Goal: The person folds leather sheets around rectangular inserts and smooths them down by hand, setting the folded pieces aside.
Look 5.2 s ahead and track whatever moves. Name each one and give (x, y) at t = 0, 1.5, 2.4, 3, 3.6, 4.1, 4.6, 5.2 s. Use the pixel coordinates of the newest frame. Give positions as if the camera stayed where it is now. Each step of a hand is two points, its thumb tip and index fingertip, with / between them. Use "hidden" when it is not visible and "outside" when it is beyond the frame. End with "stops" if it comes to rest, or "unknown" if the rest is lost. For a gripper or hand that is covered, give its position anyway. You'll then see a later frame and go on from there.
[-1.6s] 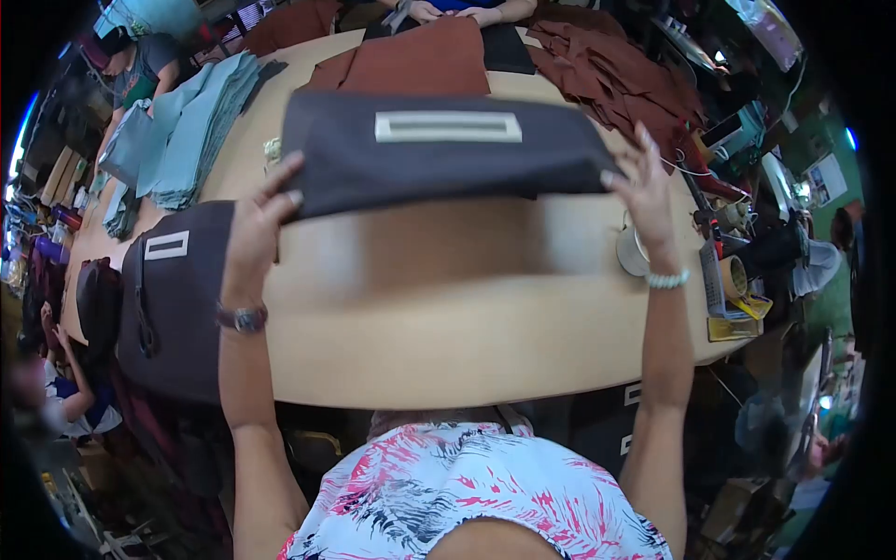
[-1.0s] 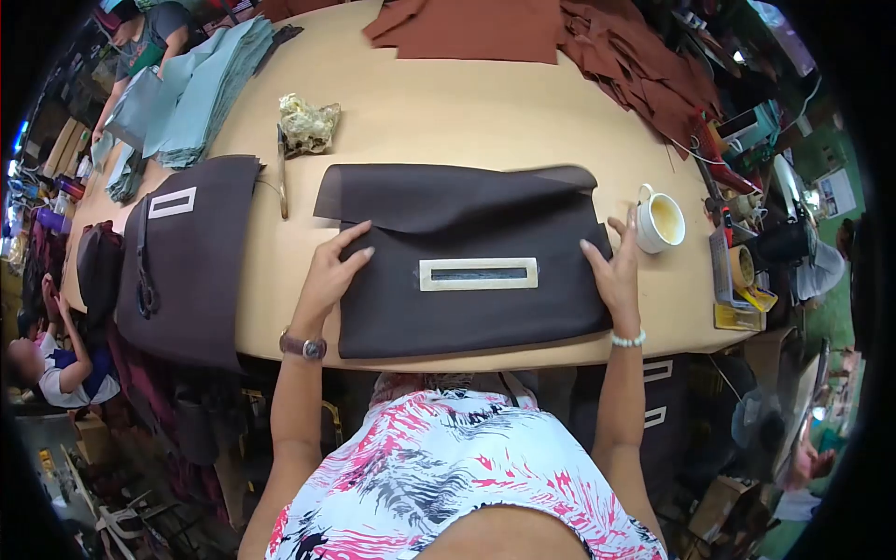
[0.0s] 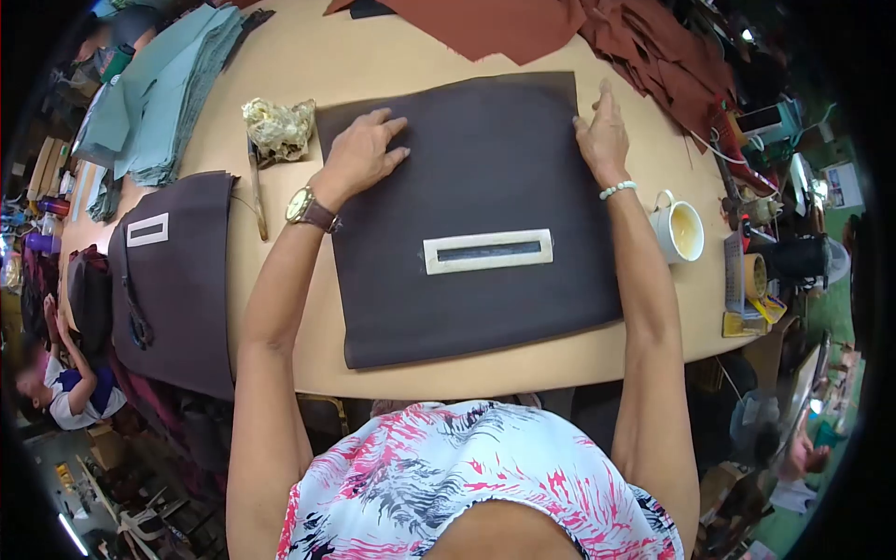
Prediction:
dark brown sheet with white rectangular insert: (469, 224) (479, 275) (459, 218) (456, 224) (474, 246) (470, 230) (467, 228) (474, 232)
left hand: (402, 150)/(399, 120) (391, 297)/(381, 286) (332, 159)/(324, 140) (381, 228)/(356, 178) (399, 390)/(377, 341) (401, 349)/(394, 326) (467, 288)/(478, 263) (412, 117)/(423, 95)
right hand: (581, 119)/(603, 84) (614, 263)/(621, 222) (550, 99)/(559, 74) (509, 149)/(539, 103) (574, 319)/(607, 282) (593, 266)/(634, 221) (528, 304)/(544, 263) (529, 303)/(547, 260)

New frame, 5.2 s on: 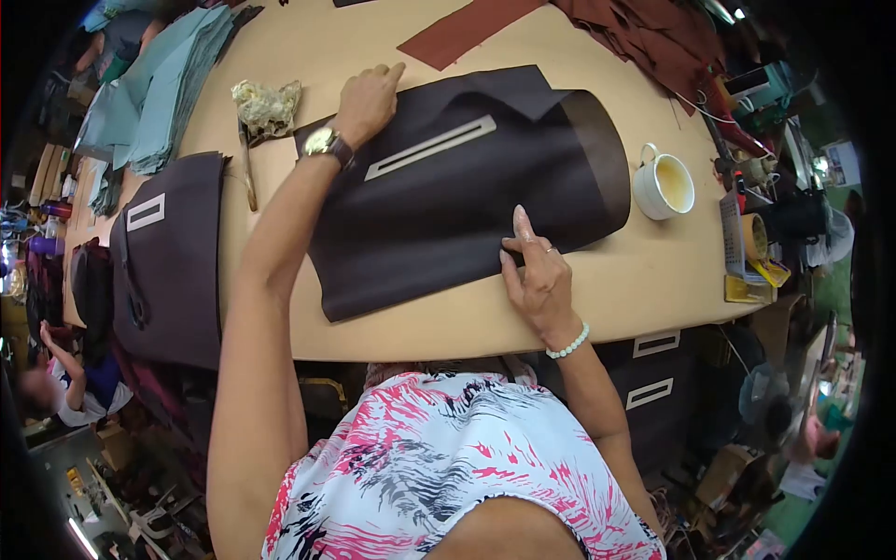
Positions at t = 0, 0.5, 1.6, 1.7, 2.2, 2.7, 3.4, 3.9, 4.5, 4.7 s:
dark brown sheet with white rectangular insert: (455, 193) (451, 177) (463, 173) (465, 172) (452, 176) (447, 170) (467, 220) (472, 230) (468, 211) (463, 227)
left hand: (389, 87)/(398, 66) (345, 140)/(332, 119) (447, 118)/(433, 112) (445, 117)/(431, 113) (422, 74)/(413, 53) (362, 224)/(329, 210) (308, 219)/(295, 181) (348, 222)/(327, 192) (268, 169)/(290, 157) (337, 176)/(344, 175)
right hand: (509, 254)/(521, 206) (523, 199)/(556, 134) (526, 238)/(555, 190) (525, 237)/(554, 191) (532, 222)/(570, 167) (560, 163)/(601, 126) (616, 187)/(657, 156) (613, 180)/(663, 146) (677, 157)/(701, 125) (612, 158)/(643, 133)

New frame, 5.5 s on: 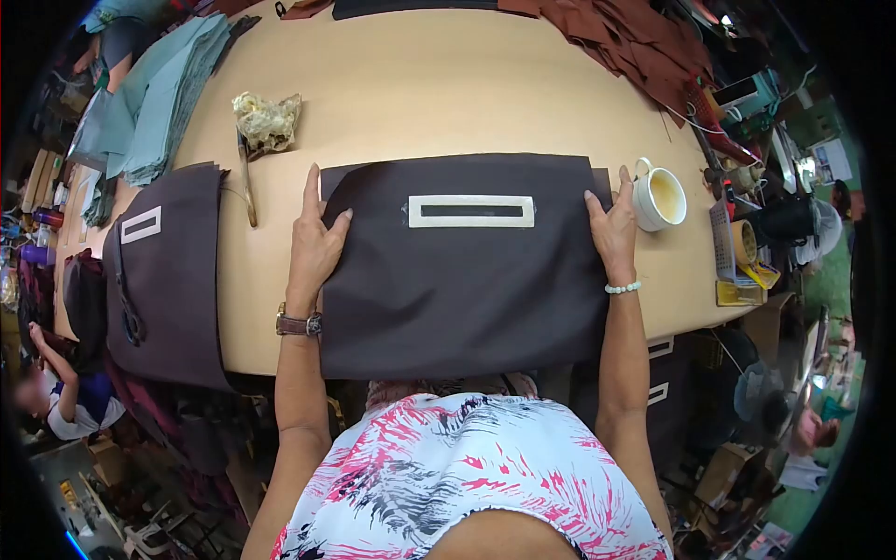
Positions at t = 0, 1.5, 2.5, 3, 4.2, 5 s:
dark brown sheet with white rectangular insert: (465, 266) (461, 265) (456, 264) (460, 265) (462, 206) (468, 216)
left hand: (344, 210)/(321, 166) (339, 214)/(338, 196) (332, 200)/(327, 180) (334, 197)/(332, 182) (410, 191)/(400, 130) (315, 302)/(285, 281)
right hand: (590, 194)/(625, 167) (587, 195)/(617, 168) (580, 182)/(611, 152) (582, 178)/(616, 153) (523, 146)/(537, 104) (599, 252)/(647, 221)

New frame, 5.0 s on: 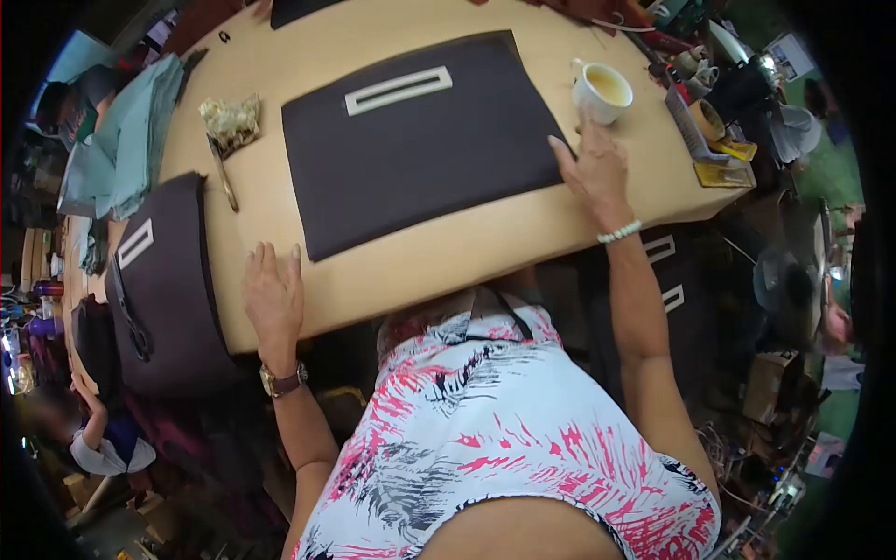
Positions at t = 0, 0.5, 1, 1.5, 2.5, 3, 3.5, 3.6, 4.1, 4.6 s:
dark brown sheet with white rectangular insert: (420, 143) (416, 139) (455, 113) (646, 391) (632, 361) (643, 313) stops
left hand: (296, 253)/(268, 246) (313, 145)/(296, 137) (293, 120)/(299, 85) (642, 327)/(665, 322) (613, 375)/(612, 362) (496, 184)/(494, 147) (207, 258)/(184, 250) (202, 258)/(184, 252) (173, 266)/(175, 268) (125, 305)/(111, 309)
right hand: (552, 141)/(587, 101) (519, 75)/(557, 42) (536, 23)/(579, 3) (723, 404)/(741, 397) (716, 300)/(733, 293) (564, 137)/(610, 104) (408, 177)/(406, 133) (405, 177)/(403, 134) (165, 252)/(166, 188) (177, 237)/(179, 189)

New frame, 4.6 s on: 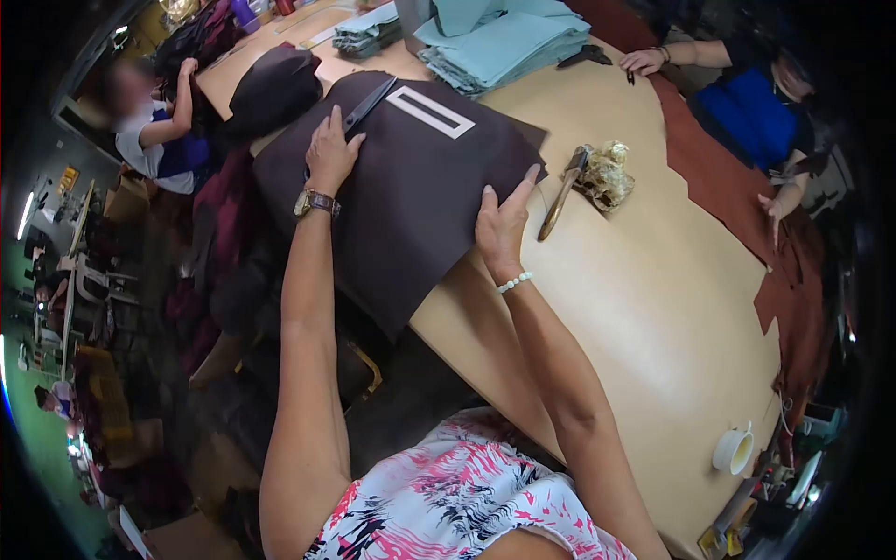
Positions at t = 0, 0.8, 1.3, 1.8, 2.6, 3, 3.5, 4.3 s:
dark brown sheet with white rectangular insert: (406, 189) (573, 418) (619, 440) (623, 447) (624, 441) (622, 440) (619, 437) (621, 428)
black scissors: (350, 123) (364, 154) stops
left hand: (356, 130)/(339, 110) (606, 361)/(639, 323) (675, 357)/(663, 351) (660, 359)/(649, 348) (660, 360)/(651, 351) (659, 361)/(650, 352) (659, 361)/(650, 351) (632, 357)/(635, 347)
right hand: (491, 189)/(539, 165) (673, 458)/(716, 447) (695, 475)/(723, 478) (693, 482)/(721, 486) (734, 481)/(741, 467) (679, 481)/(690, 453) (668, 461)/(688, 437) (662, 459)/(684, 429)

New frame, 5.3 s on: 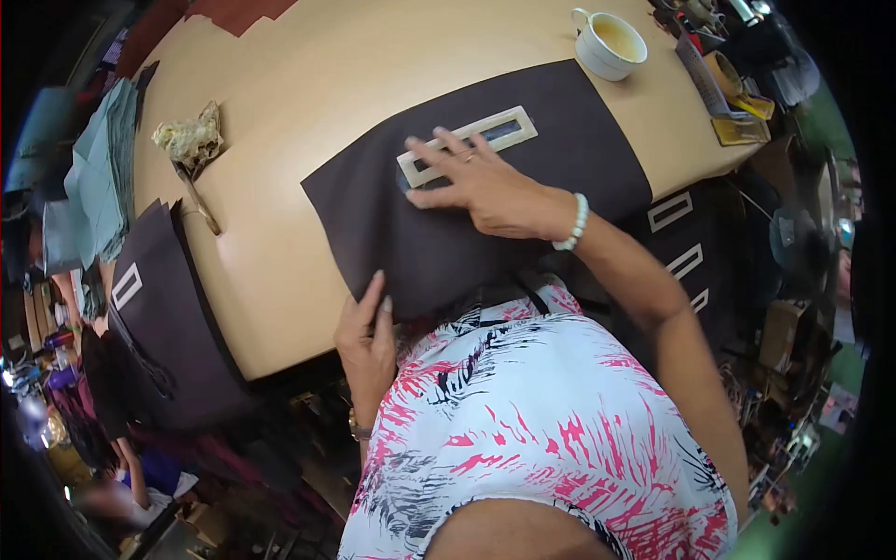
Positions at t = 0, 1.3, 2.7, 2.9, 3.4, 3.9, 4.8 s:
dark brown sheet with white rectangular insert: (476, 189) outside (399, 176) (408, 177) (404, 173) (395, 169) (402, 127)

